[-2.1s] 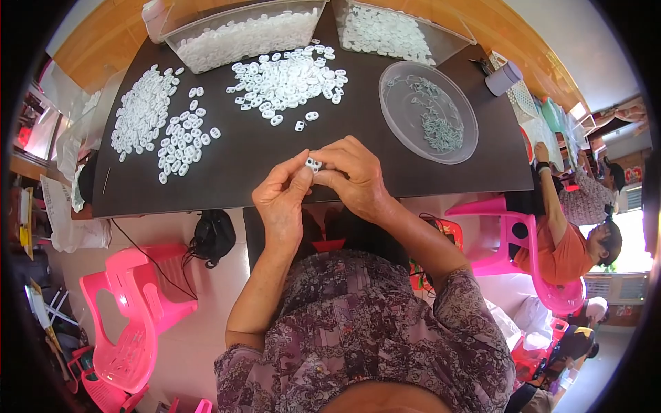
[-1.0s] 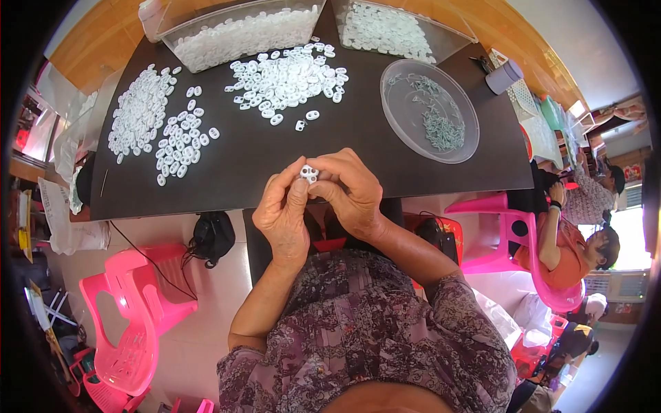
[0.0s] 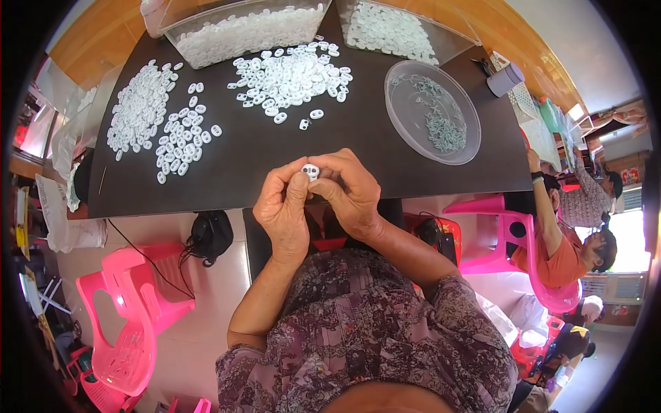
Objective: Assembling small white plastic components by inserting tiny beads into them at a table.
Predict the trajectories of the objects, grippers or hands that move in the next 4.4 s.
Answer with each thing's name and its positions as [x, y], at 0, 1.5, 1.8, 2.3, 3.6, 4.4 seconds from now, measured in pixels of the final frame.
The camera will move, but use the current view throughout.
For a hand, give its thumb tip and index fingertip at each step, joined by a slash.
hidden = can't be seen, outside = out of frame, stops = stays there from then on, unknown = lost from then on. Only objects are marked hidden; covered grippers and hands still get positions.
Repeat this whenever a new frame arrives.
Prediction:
white plastic cord lock assembly: [310, 171] [329, 149] [414, 6] hidden hidden hidden
small white plastic insert: [304, 124] [304, 124] hidden hidden [300, 165] [313, 176]
tiny metal spring: hidden hidden hidden hidden [315, 163] [321, 176]
left hand: [301, 174]/[303, 163] [298, 157]/[298, 152] [303, 125]/[303, 119] [300, 129]/[295, 125] [300, 162]/[301, 165] [314, 178]/[316, 175]
right hand: [315, 181]/[316, 160] [337, 152]/[336, 144] [417, 9]/[419, 3] [349, 83]/[344, 75] [321, 165]/[321, 154] [329, 178]/[332, 168]

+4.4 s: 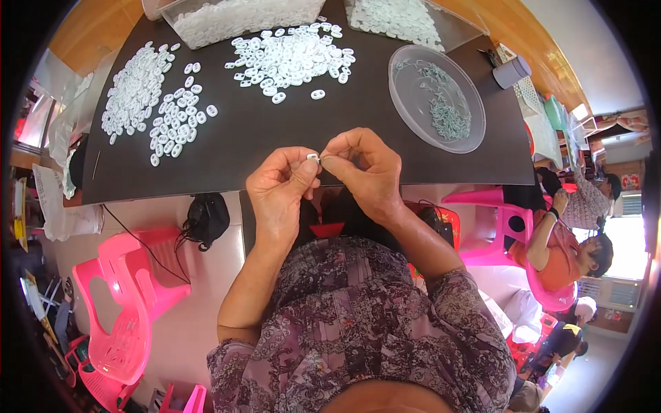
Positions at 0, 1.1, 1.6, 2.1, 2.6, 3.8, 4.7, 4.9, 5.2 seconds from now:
small white plastic insert: [312, 157] [312, 156] [313, 158] [300, 146] [298, 145] [326, 152] stops
white oval plastic shell: [317, 94] [317, 94] [317, 94] [317, 94] [320, 107] [338, 138] [334, 143] stops
tiny metal spring: [320, 158] [320, 158] [315, 151] [309, 145] [309, 142] [330, 148] [329, 152] [327, 151] hidden
left hand: [313, 160]/[315, 156] [315, 160]/[317, 155] [318, 163]/[317, 154] [303, 150]/[302, 140] [301, 148]/[302, 140] [322, 154]/[322, 145] stops
right hand: [329, 160]/[332, 150] [327, 160]/[328, 154] [326, 157]/[329, 157] [334, 101]/[330, 92] [325, 111]/[323, 105] [341, 138]/[332, 132] [341, 145]/[334, 136] stops

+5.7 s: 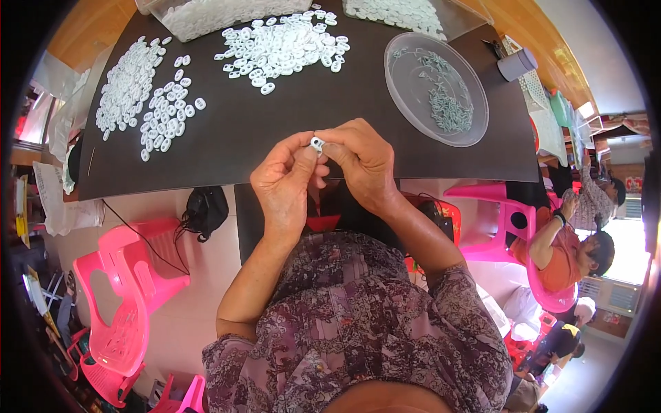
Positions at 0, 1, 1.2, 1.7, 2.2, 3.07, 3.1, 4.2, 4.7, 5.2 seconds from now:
small white plastic insert: [316, 150] [325, 150] [323, 154] [324, 155] [316, 159] [312, 162] [311, 162] [306, 161] stops
white oval plastic shell: [317, 142] [324, 144] [323, 147] [323, 149] [317, 152] [311, 155] [311, 155] [305, 154] stops
left hand: [312, 148]/[312, 133] [315, 148]/[316, 133] [315, 151]/[314, 136] [315, 149]/[315, 140] [309, 152]/[311, 142] [303, 156]/[304, 142] [303, 156]/[304, 143] [295, 158]/[298, 143] stops
right hand: [329, 145]/[322, 135] [326, 158]/[327, 135] [325, 162]/[326, 143] [323, 162]/[325, 144] [327, 159]/[323, 146] [315, 168]/[315, 145] [316, 169]/[314, 145] [310, 167]/[311, 145] [305, 166]/[312, 146] [303, 166]/[309, 146]

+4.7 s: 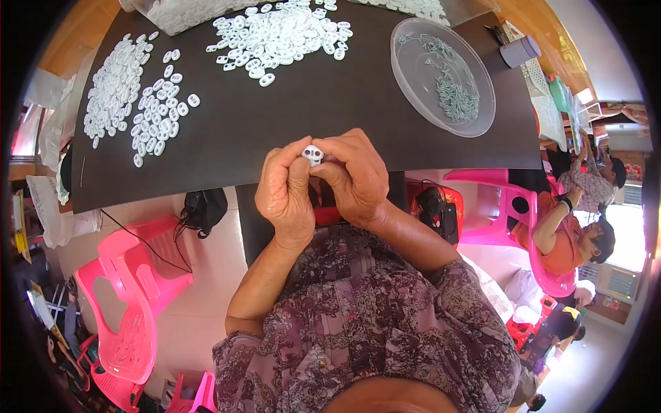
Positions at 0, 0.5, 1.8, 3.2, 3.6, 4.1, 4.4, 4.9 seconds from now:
white oval plastic shell: [312, 153] [311, 153] [305, 154] [302, 159] [302, 162] [313, 134] [353, 33] hidden
left hand: [303, 156]/[306, 140] [303, 154]/[303, 140] [297, 157]/[298, 144] [290, 161]/[293, 149] [287, 160]/[295, 154] [276, 133]/[281, 119] [261, 97]/[265, 80] [243, 84]/[244, 61]
right hand: [313, 164]/[320, 143] [311, 164]/[317, 143] [314, 162]/[307, 145] [307, 166]/[309, 148] [303, 170]/[309, 158] [323, 138]/[321, 125] [363, 41]/[367, 25] outside

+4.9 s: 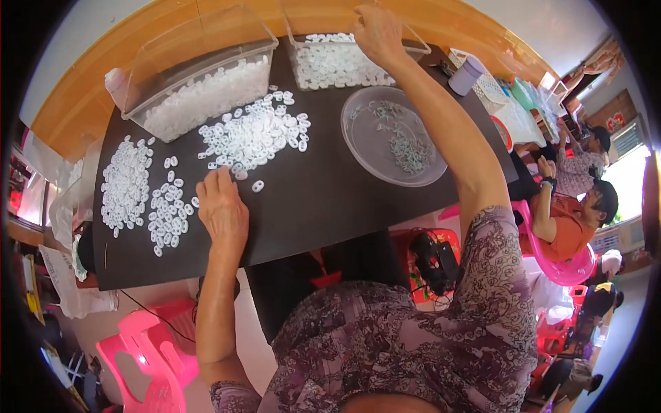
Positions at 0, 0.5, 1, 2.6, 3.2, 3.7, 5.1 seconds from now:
small white plastic insert: [258, 186] [258, 186] [258, 186] hidden [293, 221] [292, 226] [284, 224]
left hand: [232, 186]/[229, 167] [252, 187]/[260, 169] [267, 210]/[268, 197] [276, 199]/[278, 198] [291, 222]/[294, 222] [291, 230]/[294, 231] [283, 229]/[287, 229]
right hand: [358, 25]/[358, 20] [378, 123]/[368, 116] [356, 136]/[350, 130] [361, 182]/[354, 176] [308, 223]/[304, 209] [305, 230]/[300, 218] [294, 227]/[289, 219]

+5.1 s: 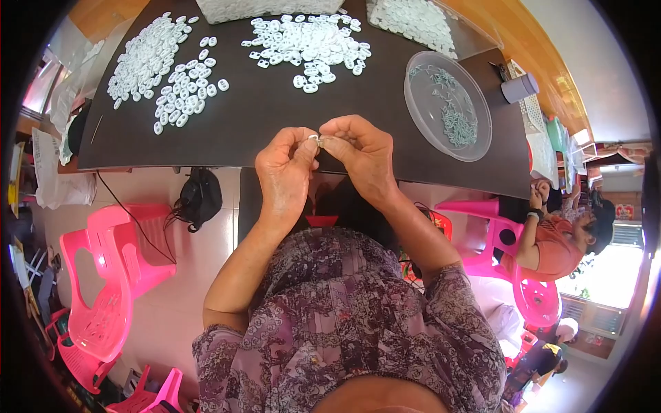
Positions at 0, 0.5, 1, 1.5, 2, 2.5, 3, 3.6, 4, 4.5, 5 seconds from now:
small white plastic insert: [313, 137] [310, 134] [295, 131] [296, 128] [308, 133] [308, 136] [310, 138] [317, 138] [321, 140] [327, 143] [329, 144]
white oval plastic shell: [310, 88] [310, 88] [310, 86] [316, 110] [320, 124] [318, 127] [320, 128] [321, 132] [326, 133] [331, 137] [333, 138]
tiny metal spring: [319, 139] [312, 135] [304, 130] [303, 126] [315, 132] [314, 135] hidden hidden hidden hidden hidden
left hand: [315, 138]/[318, 140] [311, 135]/[314, 137] [294, 131]/[298, 130] [293, 127]/[297, 123] [310, 134]/[311, 128] [310, 137]/[311, 132] [313, 139]/[314, 133] [318, 138]/[315, 123] [320, 141]/[320, 126] [329, 144]/[328, 127] [331, 144]/[330, 129]
right hand: [326, 141]/[324, 131] [324, 132]/[322, 135] [321, 93]/[318, 87] [322, 111]/[318, 103] [327, 122]/[322, 115] [326, 127]/[322, 121] [328, 131]/[324, 124] [333, 134]/[327, 127] [334, 135]/[327, 129] [340, 139]/[335, 132] [340, 142]/[337, 133]

